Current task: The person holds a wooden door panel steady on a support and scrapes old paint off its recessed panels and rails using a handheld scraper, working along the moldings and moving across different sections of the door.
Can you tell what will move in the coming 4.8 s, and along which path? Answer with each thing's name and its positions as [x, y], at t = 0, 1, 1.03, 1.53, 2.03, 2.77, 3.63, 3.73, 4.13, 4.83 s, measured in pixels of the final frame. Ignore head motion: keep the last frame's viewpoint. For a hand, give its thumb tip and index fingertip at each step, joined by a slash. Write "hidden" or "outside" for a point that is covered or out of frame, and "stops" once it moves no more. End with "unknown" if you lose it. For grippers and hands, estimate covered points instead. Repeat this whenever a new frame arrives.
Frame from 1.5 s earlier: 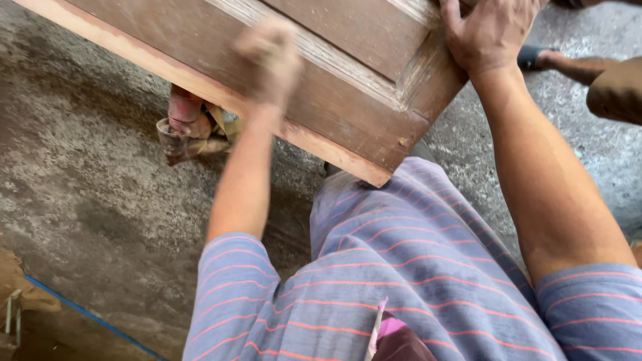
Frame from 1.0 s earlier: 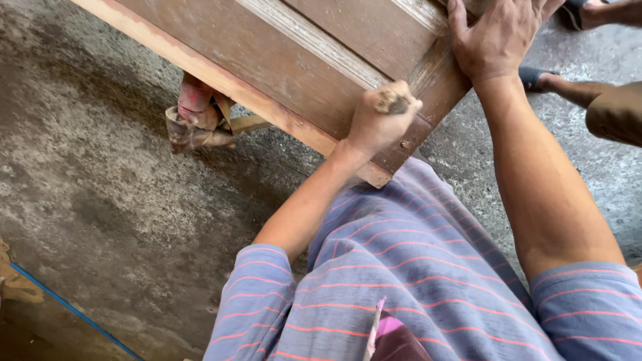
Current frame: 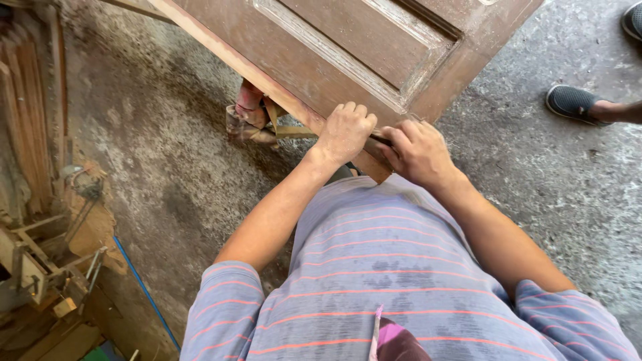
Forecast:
metal paint scraper with wooden handle: [380, 138] [461, 101] [464, 106] [452, 119] [426, 108] [440, 121] [407, 82] [430, 100] [434, 104] [416, 88]
left hand: [365, 126]/[366, 126] [316, 5]/outside [319, 7]/outside [318, 38]/[289, 31] [317, 39]/[288, 31] [316, 35]/[280, 27] [325, 37]/[289, 30] [326, 35]/[287, 27] [332, 34]/[297, 26] [336, 35]/[300, 26]
right hand: [381, 146]/[387, 128] [458, 111]/[463, 102] [458, 112]/[463, 104] [447, 113]/[450, 109] [440, 119]/[444, 114] [435, 116]/[439, 111] [421, 94]/[426, 91] [425, 93]/[430, 90] [427, 94]/[431, 89] [414, 81]/[417, 77]

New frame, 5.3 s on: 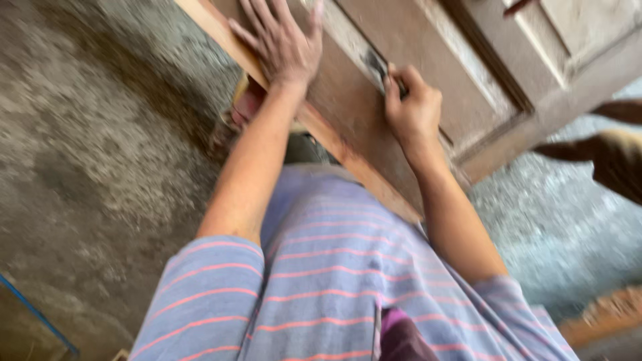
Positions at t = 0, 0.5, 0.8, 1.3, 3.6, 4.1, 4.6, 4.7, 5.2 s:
metal paint scraper with wooden handle: [386, 76] [401, 95] [397, 91] [368, 50] [381, 61] [387, 68] [353, 27] [372, 54] [344, 17]
left hand: [319, 10]/outside [319, 13]/outside [321, 12]/outside [327, 13]/outside [326, 19]/outside [329, 10]/outside [331, 13]/outside [330, 9]/outside [330, 19]/outside
right hand: [398, 86]/[402, 83] [398, 87]/[402, 81] [395, 82]/[397, 76] [383, 63]/[387, 60] [392, 68]/[393, 60] [384, 54]/[385, 51] [363, 32]/[366, 30] [372, 50]/[373, 47] [358, 28]/[361, 22]

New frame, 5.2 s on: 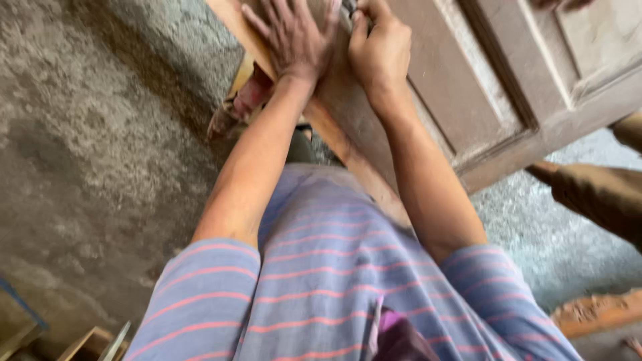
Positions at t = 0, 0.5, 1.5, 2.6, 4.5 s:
metal paint scraper with wooden handle: [353, 9] [374, 40] [382, 54] [439, 169] [465, 167]
left hand: [337, 9]/outside outside [341, 1]/outside outside unknown
right hand: [366, 22]/[369, 16] [367, 21]/[370, 18] [379, 40]/[381, 39] [430, 160]/[433, 152] [462, 165]/[460, 152]

